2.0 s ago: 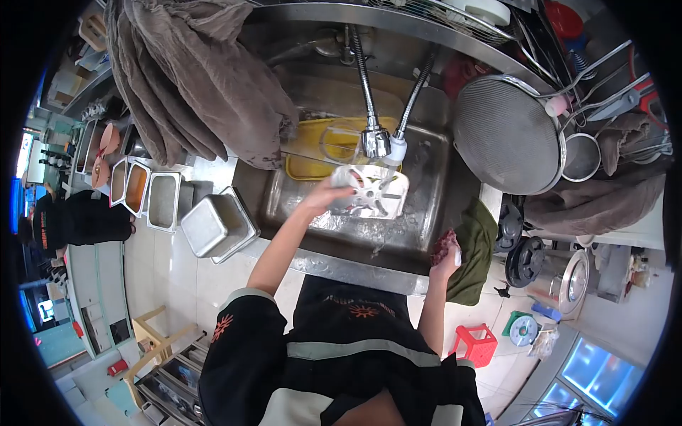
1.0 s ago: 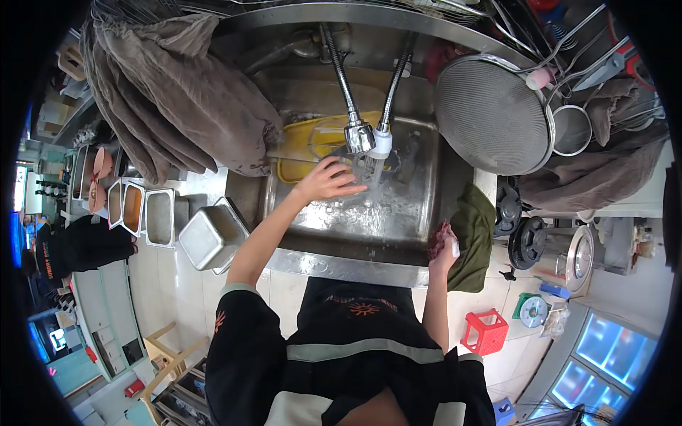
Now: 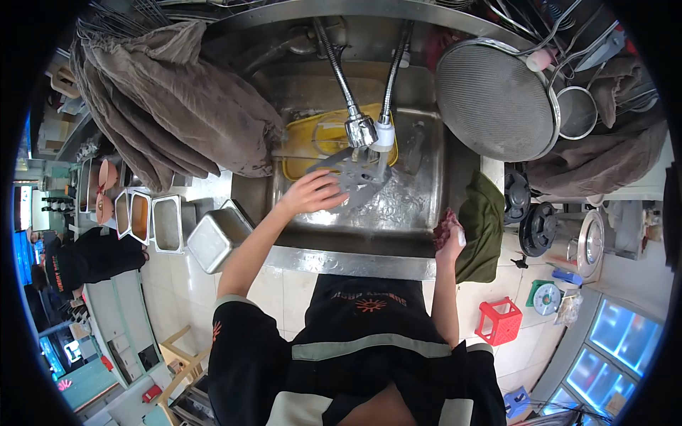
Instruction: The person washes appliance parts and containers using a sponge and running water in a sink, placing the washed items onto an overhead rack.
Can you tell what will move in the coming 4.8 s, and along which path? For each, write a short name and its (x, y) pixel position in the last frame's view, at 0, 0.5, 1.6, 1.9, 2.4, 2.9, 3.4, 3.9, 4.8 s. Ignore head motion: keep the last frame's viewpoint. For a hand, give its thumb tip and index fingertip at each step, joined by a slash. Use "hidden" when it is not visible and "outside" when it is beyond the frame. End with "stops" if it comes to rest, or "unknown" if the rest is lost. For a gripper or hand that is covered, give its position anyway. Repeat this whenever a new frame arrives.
perforated metal plate: (352, 178) (408, 145) outside hidden hidden hidden hidden hidden hidden
white plastic stirrer frame with metal rod: hidden hidden hidden hidden (322, 184) (329, 179) (424, 180) (461, 194) (419, 202)
dark red soapy scrubbing sponge: (448, 230) (453, 239) (446, 237) (444, 238) (444, 231) (444, 232) (456, 204) (467, 210) (425, 225)
clear plastic container: (330, 120) (330, 120) (330, 120) (333, 130) (344, 162) stops
left hand: (334, 195)/(348, 195) (386, 158)/(403, 150) (359, 187)/(355, 173) (372, 174)/(375, 169) (397, 226)/(393, 227) (375, 197)/(372, 193) (434, 193)/(428, 193) (443, 195)/(449, 181) (419, 207)/(418, 200)
right hand: (450, 225)/(450, 218) (456, 234)/(457, 222) (448, 232)/(448, 224) (446, 233)/(447, 224) (446, 225)/(447, 216) (452, 226)/(449, 218) (450, 201)/(453, 197) (487, 213)/(472, 194) (412, 218)/(420, 205)

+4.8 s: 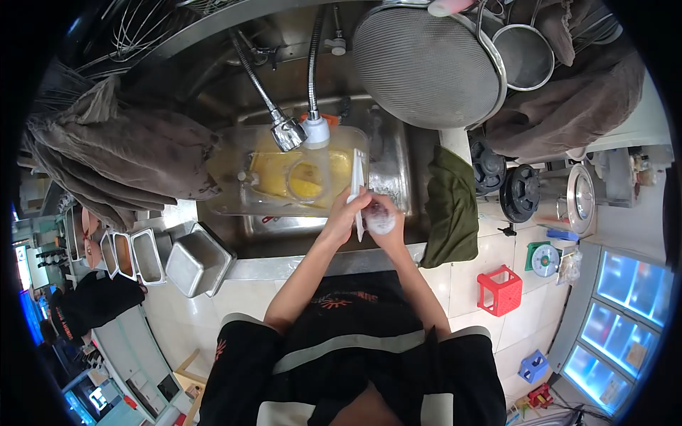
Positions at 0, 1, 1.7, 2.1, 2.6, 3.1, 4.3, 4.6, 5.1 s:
white plastic stirrer frame with metal rod: (358, 195) (374, 190) (368, 202) (351, 172) (350, 208) (351, 153) (327, 166) (310, 147) (337, 127)
dark red soapy scrubbing sponge: (378, 216) (405, 183) (405, 164) (373, 210) (419, 170) (404, 198) (407, 201) (411, 207) (415, 210)
left hand: (366, 199)/(366, 191) (351, 204)/(355, 217) (381, 243)/(367, 240) (338, 217)/(343, 233) (300, 219)/(313, 241) (308, 135)/(323, 135) (281, 151)/(284, 151) (261, 141)/(268, 135) (293, 120)/(305, 110)
right hand: (363, 211)/(369, 196) (415, 171)/(400, 170) (400, 153)/(399, 153) (386, 194)/(368, 190) (420, 155)/(421, 154) (410, 184)/(407, 181) (414, 188)/(407, 184) (420, 195)/(413, 190) (425, 197)/(417, 191)

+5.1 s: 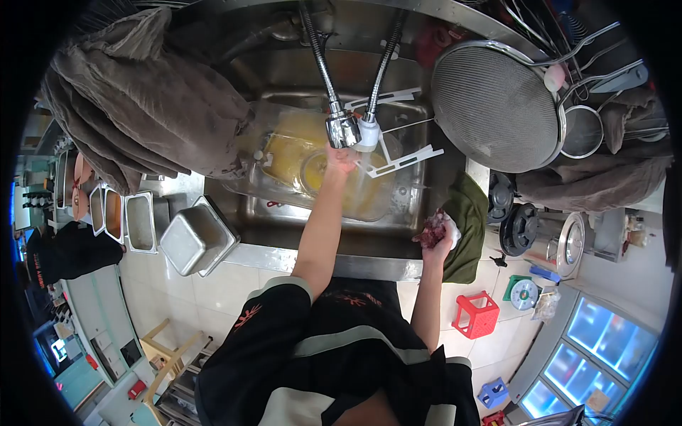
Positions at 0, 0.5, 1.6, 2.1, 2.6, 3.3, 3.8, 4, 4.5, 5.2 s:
white plastic stirrer frame with metal rod: (389, 135) (339, 140) (385, 170) (375, 187) (325, 210) (306, 240) (317, 266) (322, 276) (338, 296) (361, 194)
dark red soapy scrubbing sponge: (436, 230) (430, 231) (437, 241) (433, 232) (428, 229) (428, 235) (428, 238) (432, 237) (433, 243) (440, 248)
left hand: (341, 114)/(355, 108) (291, 144)/(301, 129) (357, 150)/(376, 144) (352, 166)/(360, 173) (277, 200)/(287, 209) (294, 310)/(301, 304) (308, 360)/(291, 335) (304, 361)/(292, 342) (307, 383)/(294, 357) (344, 231)/(337, 220)
right hand: (449, 221)/(441, 213) (442, 221)/(434, 213) (450, 233)/(443, 225) (444, 223)/(435, 216) (441, 219)/(434, 213) (436, 221)/(428, 216) (442, 226)/(433, 219) (446, 226)/(438, 221) (446, 226)/(439, 227) (454, 239)/(449, 231)

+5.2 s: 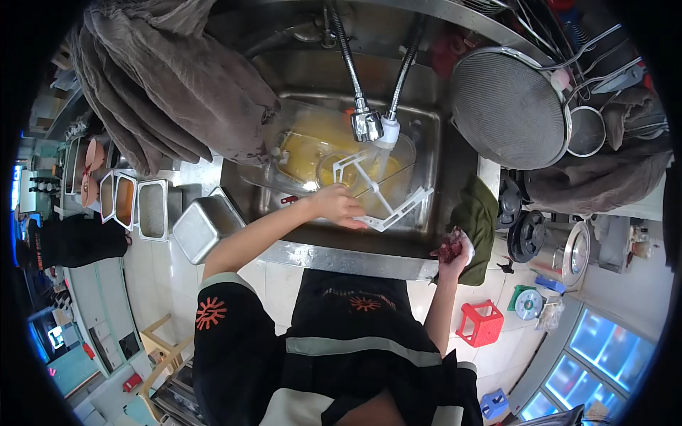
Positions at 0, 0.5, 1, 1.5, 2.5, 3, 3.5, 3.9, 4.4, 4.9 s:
perforated metal plate: outside outside outside outside outside outside (360, 214) (388, 183) (391, 162) (396, 134)
white plastic stirrer frame with metal rod: (379, 190) (403, 174) (355, 138) (338, 160) hidden hidden hidden hidden hidden hidden
dark red soapy scrubbing sponge: (452, 247) (451, 244) (455, 248) (448, 236) (447, 234) (451, 263) (444, 274) (447, 272) (453, 256) (441, 239)
left hand: (361, 225)/(355, 214) (388, 214)/(377, 202) (369, 163)/(361, 155) (300, 300)/(267, 244) (330, 182)/(322, 179) (295, 127)/(292, 126) (370, 228)/(369, 214) (351, 235)/(357, 229) (330, 220)/(327, 216) (344, 217)/(342, 216)
right hand: (466, 238)/(461, 231) (463, 236)/(457, 228) (467, 240)/(461, 233) (457, 226)/(450, 221) (456, 224)/(449, 219) (463, 253)/(458, 247) (456, 265)/(451, 258) (463, 263)/(456, 257) (468, 248)/(461, 240) (453, 230)/(448, 223)

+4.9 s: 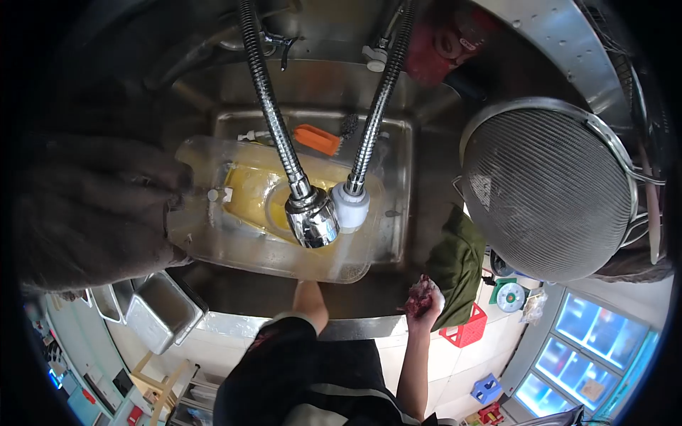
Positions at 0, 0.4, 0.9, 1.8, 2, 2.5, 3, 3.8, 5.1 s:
perforated metal plate: outside outside (461, 298) outside (393, 385) hidden hidden hidden hidden
dark red soapy scrubbing sponge: (423, 298) (425, 293) (441, 302) (433, 305) (430, 309) (432, 311) (433, 312) (417, 306) (440, 291)
clear plastic container: (277, 209) (277, 209) (277, 209) (277, 209) (277, 209) (277, 209) (277, 209) (288, 199) (285, 219)
small metal valve part: (254, 136) hidden hidden hidden hidden hidden hidden hidden (387, 278)
left hand: (307, 254)/(305, 252) (266, 288)/(262, 290) (354, 214)/(363, 204) (267, 311)/(279, 277) (326, 260)/(339, 238) unknown
right hand: (437, 289)/(430, 278) (441, 282)/(430, 274) (457, 291)/(447, 280) (447, 294)/(439, 286) (446, 297)/(437, 290) (447, 302)/(438, 293) (450, 300)/(442, 293) (432, 294)/(424, 286) (446, 279)/(443, 277)

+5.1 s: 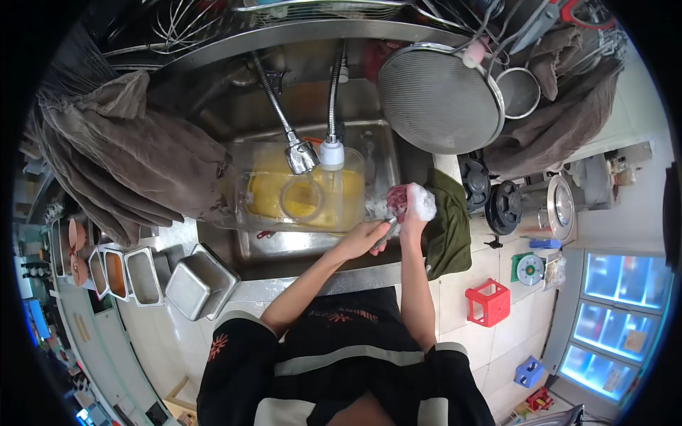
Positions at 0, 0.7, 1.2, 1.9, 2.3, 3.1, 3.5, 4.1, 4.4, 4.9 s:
dark red soapy scrubbing sponge: (408, 201) (415, 199) (401, 185) (419, 221) (418, 224) (417, 229) (421, 231) (421, 232) (423, 234) (428, 231)
small metal valve part: (386, 234) (418, 193) (382, 222) (313, 181) (310, 182) (328, 189) (335, 182) (323, 186) (304, 188) (333, 187)
left hand: (385, 222)/(387, 240) (397, 227)/(396, 195) (378, 204)/(383, 236) (323, 184)/(318, 178) (327, 187)/(319, 182) (324, 175)/(331, 177) (322, 171)/(330, 167) (335, 195)/(329, 186) (319, 193)/(312, 187) (332, 201)/(333, 184)
right hand: (408, 190)/(407, 191) (405, 199)/(409, 193) (402, 187)/(397, 184) (424, 212)/(422, 208) (424, 215)/(427, 208) (424, 217)/(422, 212) (429, 220)/(427, 216) (428, 222)/(427, 218) (430, 220)/(428, 216) (433, 215)/(430, 212)

